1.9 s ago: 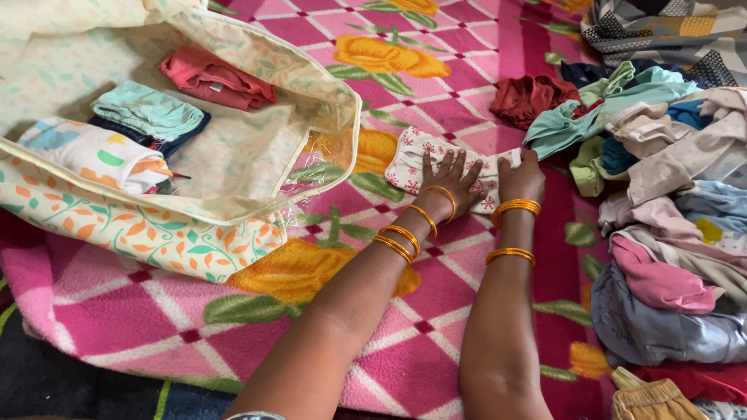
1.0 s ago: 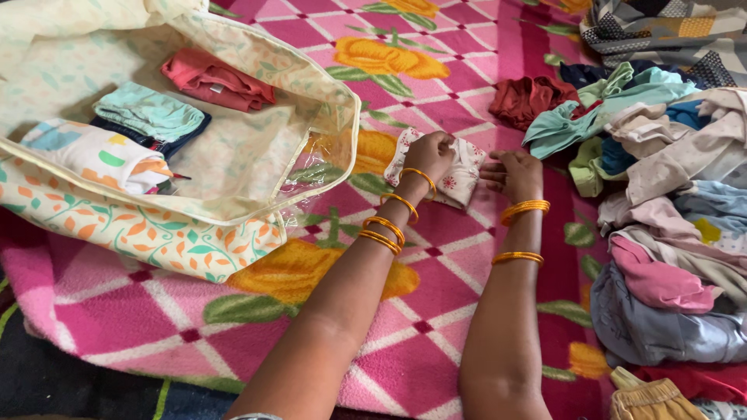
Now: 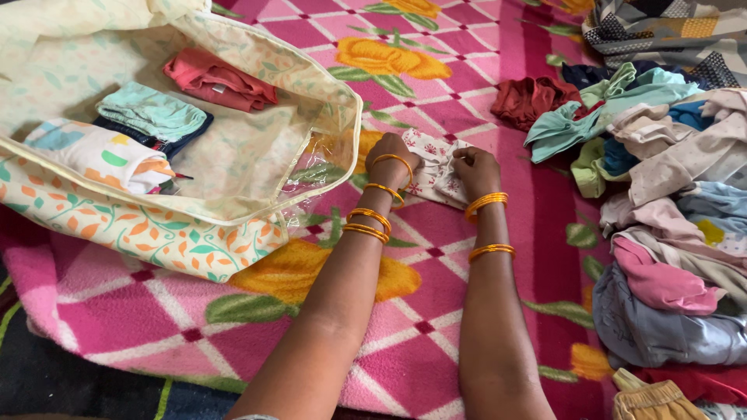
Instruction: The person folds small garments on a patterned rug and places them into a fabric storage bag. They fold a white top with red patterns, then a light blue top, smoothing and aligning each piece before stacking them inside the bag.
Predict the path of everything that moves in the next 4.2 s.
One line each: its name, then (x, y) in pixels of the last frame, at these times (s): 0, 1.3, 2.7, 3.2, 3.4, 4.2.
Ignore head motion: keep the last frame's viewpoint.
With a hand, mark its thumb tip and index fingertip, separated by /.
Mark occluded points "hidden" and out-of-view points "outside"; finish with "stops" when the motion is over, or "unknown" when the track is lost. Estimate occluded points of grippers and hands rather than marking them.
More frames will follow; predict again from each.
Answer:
white top with red pattern: (434, 169) (467, 165) (457, 178) stops
left hand: (415, 161)/(401, 157) (477, 172)/(473, 137) (447, 156)/(450, 147) (442, 154)/(447, 153) (442, 152)/(444, 150) (451, 146)/(454, 143)
right hand: (454, 161)/(454, 153) (505, 151)/(496, 152) (474, 154)/(477, 136) (478, 158)/(480, 149) (482, 155)/(483, 147) (476, 149)/(478, 144)

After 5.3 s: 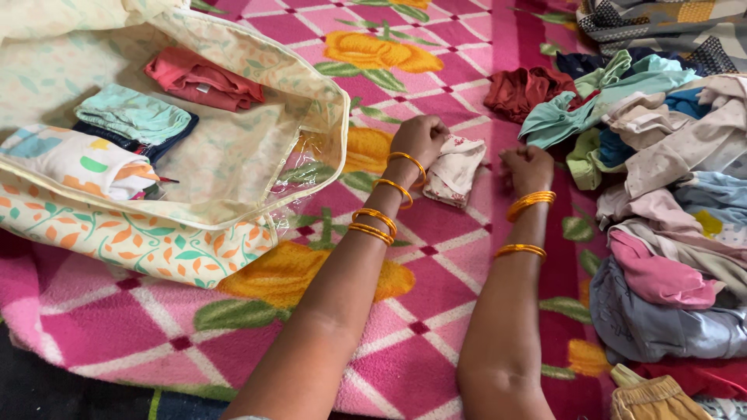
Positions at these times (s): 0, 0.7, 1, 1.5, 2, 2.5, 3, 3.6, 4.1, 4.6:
white top with red pattern: (454, 169) (464, 150) (450, 151) (447, 166) (440, 167) (447, 162) (441, 172) (437, 170) (444, 163) (436, 165)
left hand: (446, 134)/(445, 135) (460, 165)/(463, 149) (446, 146)/(452, 137) (435, 158)/(444, 150) (432, 161)/(428, 159) (445, 191)/(433, 174) (431, 177)/(420, 170) (410, 185)/(402, 177) (433, 165)/(439, 148) (429, 165)/(414, 162)
right hand: (501, 150)/(503, 153) (494, 130)/(473, 151) (516, 122)/(488, 136) (463, 142)/(471, 133) (489, 130)/(483, 134) (455, 150)/(463, 160) (483, 140)/(488, 139) (473, 142)/(465, 143) (444, 173)/(437, 188) (440, 159)/(449, 169)

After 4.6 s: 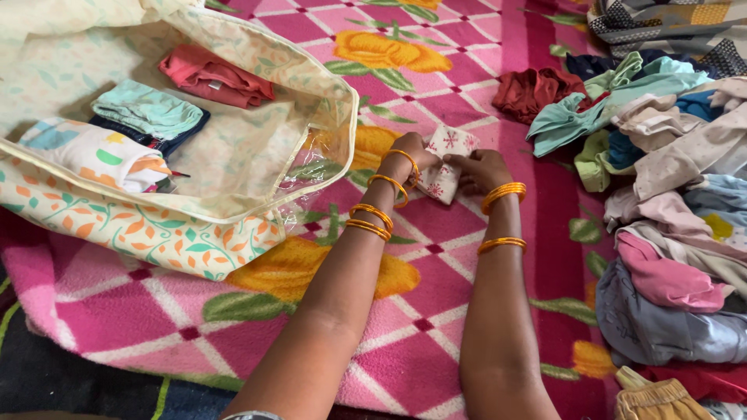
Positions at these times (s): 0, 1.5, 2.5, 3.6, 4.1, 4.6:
white top with red pattern: (446, 162) (243, 68) (229, 49) (220, 63) stops
cream leaf-print fabric storage bag: (168, 144) (168, 144) (168, 144) (172, 133) (189, 120) (209, 112)
left hand: (439, 163)/(424, 160) (224, 49)/(215, 33) (204, 48)/(190, 31) (321, 78)/(315, 76) outside (200, 47)/(180, 26)
right hand: (450, 158)/(459, 167) (282, 82)/(283, 72) (266, 51)/(265, 28) (364, 121)/(360, 98) (394, 142)/(394, 124) (384, 147)/(384, 128)

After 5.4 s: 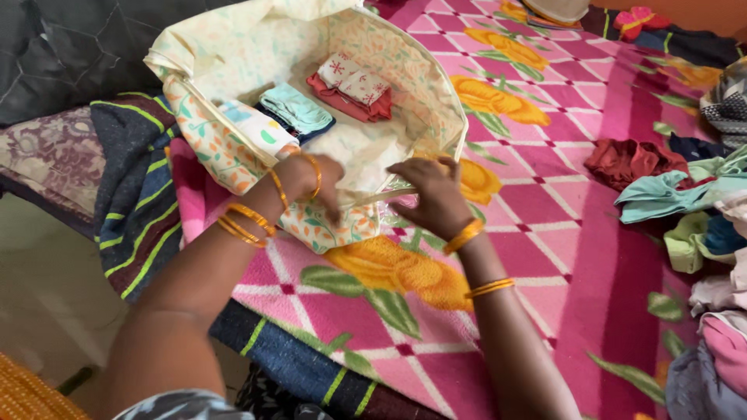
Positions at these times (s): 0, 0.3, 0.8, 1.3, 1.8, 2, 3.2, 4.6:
light blue top with sequin star: (671, 195) (671, 195) (671, 195) (671, 195) (671, 195) (709, 165) (552, 169) (590, 135)
left hand: (333, 216)/(330, 188) (305, 232)/(304, 213) (282, 235)/(270, 201) (509, 203)/(514, 187) (598, 198)/(612, 187) (618, 199)/(630, 184) (497, 133)/(508, 122) (515, 117)/(523, 103)
right hand: (397, 204)/(395, 173) (400, 211)/(390, 205) (395, 224)/(382, 198) (501, 206)/(497, 175) (607, 196)/(626, 186) (615, 186)/(636, 177) (598, 170)/(610, 158) (708, 159)/(718, 165)

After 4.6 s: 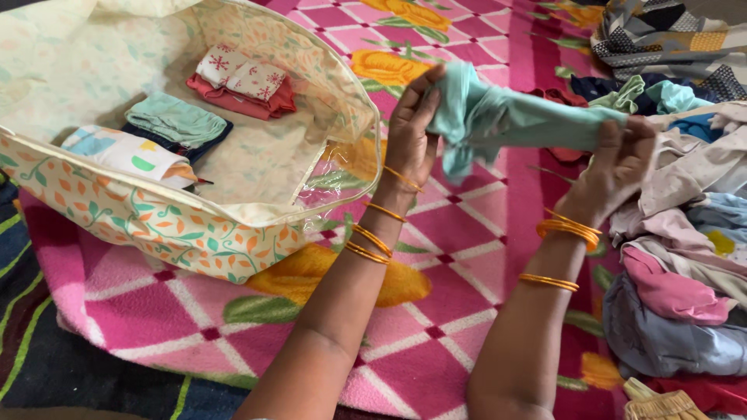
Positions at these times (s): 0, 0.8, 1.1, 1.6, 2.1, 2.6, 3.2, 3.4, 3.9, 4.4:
light blue top with sequin star: (508, 119) (486, 145) (512, 130) (483, 163) (452, 151) (455, 146) (454, 151) (454, 146) (449, 165) (449, 165)
left hand: (433, 100)/(439, 84) (437, 104)/(426, 62) (420, 84)/(425, 51) (443, 97)/(428, 66) (407, 161)/(399, 158) (424, 154)/(399, 139) (395, 161)/(394, 164) (392, 160)/(392, 161) (433, 165)/(433, 162) (441, 157)/(420, 131)
right hand: (610, 121)/(619, 125) (569, 135)/(574, 119) (662, 142)/(675, 128) (587, 137)/(613, 121) (492, 186)/(512, 200) (496, 186)/(509, 181) (518, 202)/(520, 190) (522, 206)/(519, 196) (510, 181)/(513, 170) (469, 166)/(495, 149)

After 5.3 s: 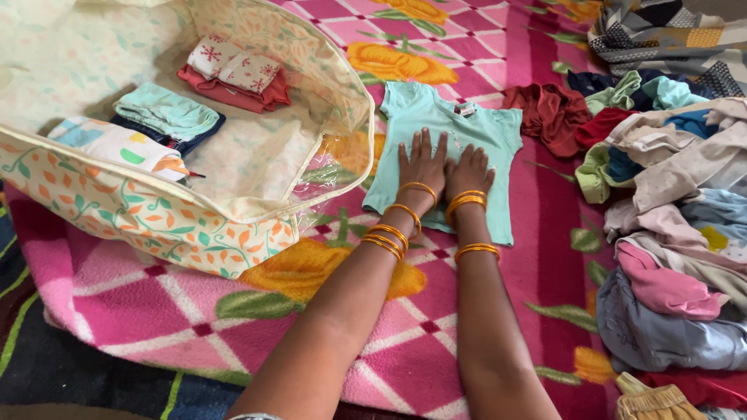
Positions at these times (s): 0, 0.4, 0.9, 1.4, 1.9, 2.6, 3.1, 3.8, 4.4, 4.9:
light blue top with sequin star: (448, 160) (448, 160) (448, 160) (448, 160) (448, 160) (457, 161) (462, 169) (451, 163) stops
left hand: (445, 156)/(435, 129) (436, 157)/(420, 129) (435, 183)/(427, 155) (432, 169)/(420, 141) (447, 169)/(441, 136) (445, 138)/(444, 108) (455, 144)/(444, 113) (433, 134)/(416, 111) (409, 153)/(380, 125) (392, 160)/(373, 144)
right hand: (456, 157)/(482, 144) (475, 166)/(505, 155) (438, 181)/(466, 164) (459, 179)/(486, 161) (447, 171)/(461, 142) (505, 122)/(507, 118) (505, 118)/(516, 105) (464, 146)/(494, 132) (487, 178)/(525, 174) (470, 177)/(487, 164)

